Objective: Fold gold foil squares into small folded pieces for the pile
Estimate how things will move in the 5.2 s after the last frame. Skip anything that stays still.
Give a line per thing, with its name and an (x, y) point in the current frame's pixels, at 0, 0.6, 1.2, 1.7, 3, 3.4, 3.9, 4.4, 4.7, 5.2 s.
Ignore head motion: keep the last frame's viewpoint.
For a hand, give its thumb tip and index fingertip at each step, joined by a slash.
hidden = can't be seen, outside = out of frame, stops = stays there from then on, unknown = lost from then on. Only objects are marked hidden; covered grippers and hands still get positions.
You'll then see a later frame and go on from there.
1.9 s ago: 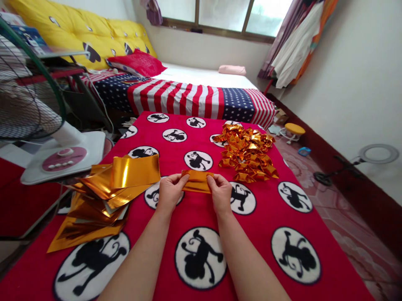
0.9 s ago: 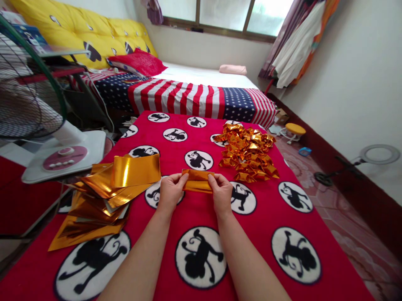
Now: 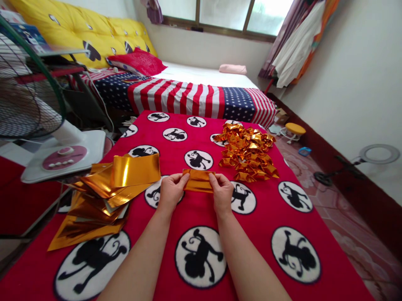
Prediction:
gold foil sheet with pale backing: (199, 181) (198, 182) (196, 184) (196, 184) (198, 185) (199, 186) (194, 187) (189, 185) (184, 181) (195, 186)
left hand: (191, 175)/(192, 176) (187, 176)/(186, 178) (185, 177)/(184, 179) (184, 178)/(184, 179) (186, 189)/(190, 185) (183, 189)/(189, 186) (188, 191)/(191, 184) (222, 195)/(217, 174) (211, 190)/(205, 173) (188, 185)/(185, 171)
right hand: (212, 175)/(211, 180) (209, 176)/(208, 181) (207, 177)/(207, 183) (207, 177)/(207, 183) (181, 191)/(188, 168) (170, 201)/(184, 173) (196, 192)/(200, 176) (198, 194)/(195, 178) (196, 194)/(197, 176) (193, 190)/(201, 172)

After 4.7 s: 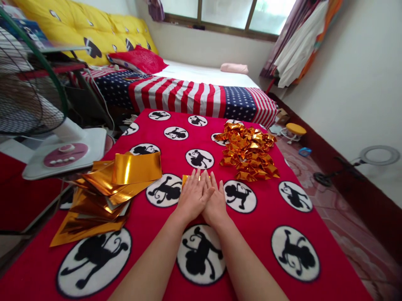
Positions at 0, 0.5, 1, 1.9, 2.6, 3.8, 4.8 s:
gold foil sheet with pale backing: (186, 180) (196, 184) (197, 185) (199, 183) (200, 181) stops
left hand: (212, 189)/(206, 172) (190, 184)/(186, 170) (190, 184)/(186, 170) (189, 180)/(188, 171) (190, 179)/(190, 174) (187, 184)/(195, 173) (185, 182)/(185, 176)
right hand: (197, 192)/(199, 175) (195, 189)/(203, 171) (201, 189)/(206, 174) (211, 184)/(217, 171) (213, 184)/(214, 175) (215, 186)/(211, 183) (217, 182)/(214, 179)

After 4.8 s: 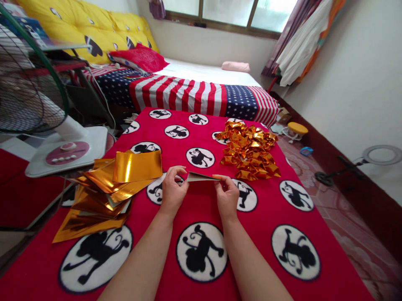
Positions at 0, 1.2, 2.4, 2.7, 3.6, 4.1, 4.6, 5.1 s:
left hand: (185, 180)/(186, 174) (187, 181)/(191, 174) (187, 181)/(192, 177) (188, 181)/(192, 177) (188, 179)/(189, 173) (186, 183)/(195, 178) stops

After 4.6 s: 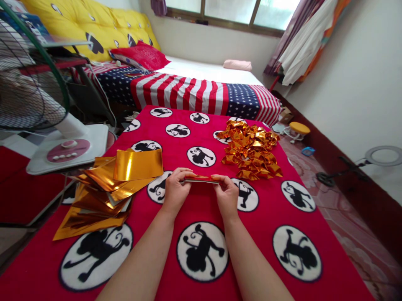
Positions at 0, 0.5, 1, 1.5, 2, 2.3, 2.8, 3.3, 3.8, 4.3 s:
left hand: (187, 181)/(196, 177) (189, 181)/(197, 176) (190, 180)/(197, 177) (190, 180)/(197, 177) (189, 182)/(197, 177) (189, 182)/(197, 178) (188, 182)/(197, 178) (187, 183)/(197, 177) (194, 175)/(193, 170) (193, 176)/(191, 168)

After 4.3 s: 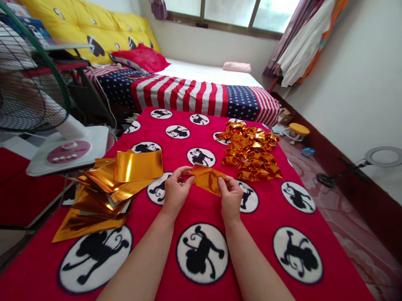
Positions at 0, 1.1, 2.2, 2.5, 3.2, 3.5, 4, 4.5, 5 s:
gold foil sheet with pale backing: (206, 178) (205, 177) (202, 169) (202, 172) (201, 179) (200, 181) (201, 180) (200, 177) (199, 176)
left hand: (193, 177)/(191, 170) (188, 177)/(189, 174) (187, 181)/(196, 176) (189, 182)/(196, 179) (192, 188)/(197, 187) (193, 185)/(194, 186) (193, 187)/(191, 187) (192, 183)/(190, 185) (192, 182)/(189, 183)
right hand: (220, 178)/(218, 178) (220, 180)/(220, 176) (217, 182)/(221, 170) (218, 188)/(210, 179) (211, 190)/(206, 191) (211, 188)/(212, 195) (213, 189)/(215, 194) (212, 185)/(214, 192) (211, 183)/(214, 189)

